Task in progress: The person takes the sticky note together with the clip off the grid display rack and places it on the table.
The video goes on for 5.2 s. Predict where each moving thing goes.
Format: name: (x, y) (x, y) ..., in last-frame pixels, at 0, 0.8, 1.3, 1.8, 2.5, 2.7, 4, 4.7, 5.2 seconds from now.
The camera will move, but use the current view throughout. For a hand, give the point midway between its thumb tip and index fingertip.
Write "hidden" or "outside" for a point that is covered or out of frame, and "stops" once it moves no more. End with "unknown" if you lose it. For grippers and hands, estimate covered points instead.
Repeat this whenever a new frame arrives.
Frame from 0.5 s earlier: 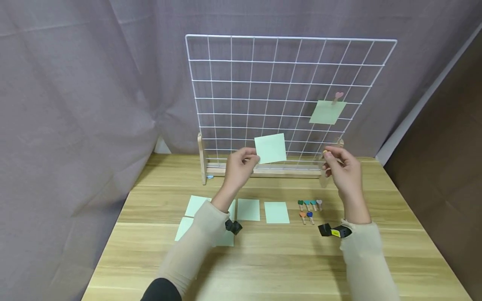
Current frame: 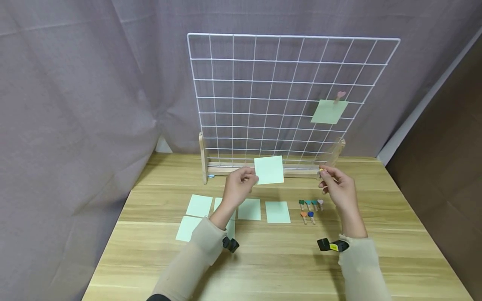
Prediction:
pale green sticky note: (269, 170) (262, 195) (258, 208) (257, 225) (257, 234) (255, 236) stops
yellow heart wooden clip: (320, 172) (317, 193) (318, 202) (319, 212) (319, 216) (319, 217) stops
left hand: (265, 174) (258, 197) (255, 208) (253, 221) (255, 233) (254, 236) (256, 221) (264, 188) (279, 177)
right hand: (325, 169) (325, 190) (325, 199) (327, 209) (326, 212) (326, 213) (328, 204) (337, 182) (338, 165)

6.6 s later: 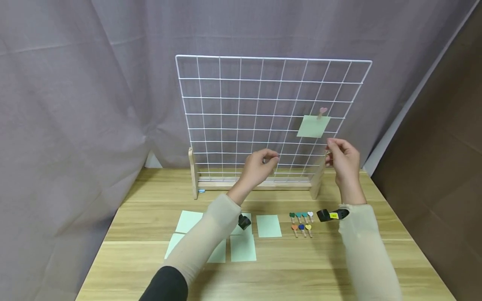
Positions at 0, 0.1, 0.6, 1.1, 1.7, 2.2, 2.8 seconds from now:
left hand: (287, 157) (288, 155) (296, 148) (305, 143) stops
right hand: (333, 141) (335, 139) (336, 129) (339, 117) (335, 110) (328, 110) (330, 107)

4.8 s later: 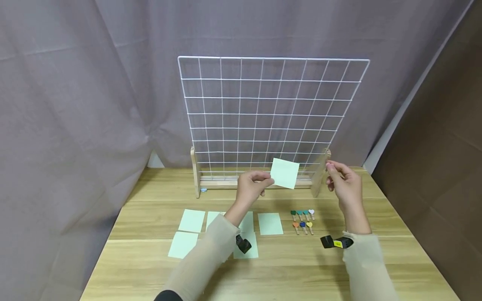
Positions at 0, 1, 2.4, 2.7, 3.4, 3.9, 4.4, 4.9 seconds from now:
pale green sticky note: (285, 173) (274, 199) (271, 229) (275, 239) (276, 246) stops
pink heart wooden clip: (328, 166) (321, 194) (319, 216) (317, 219) (315, 221) stops
left hand: (280, 179) (272, 203) (269, 228) (273, 239) (275, 249) stops
right hand: (333, 163) (327, 190) (325, 211) (322, 214) (320, 218) stops

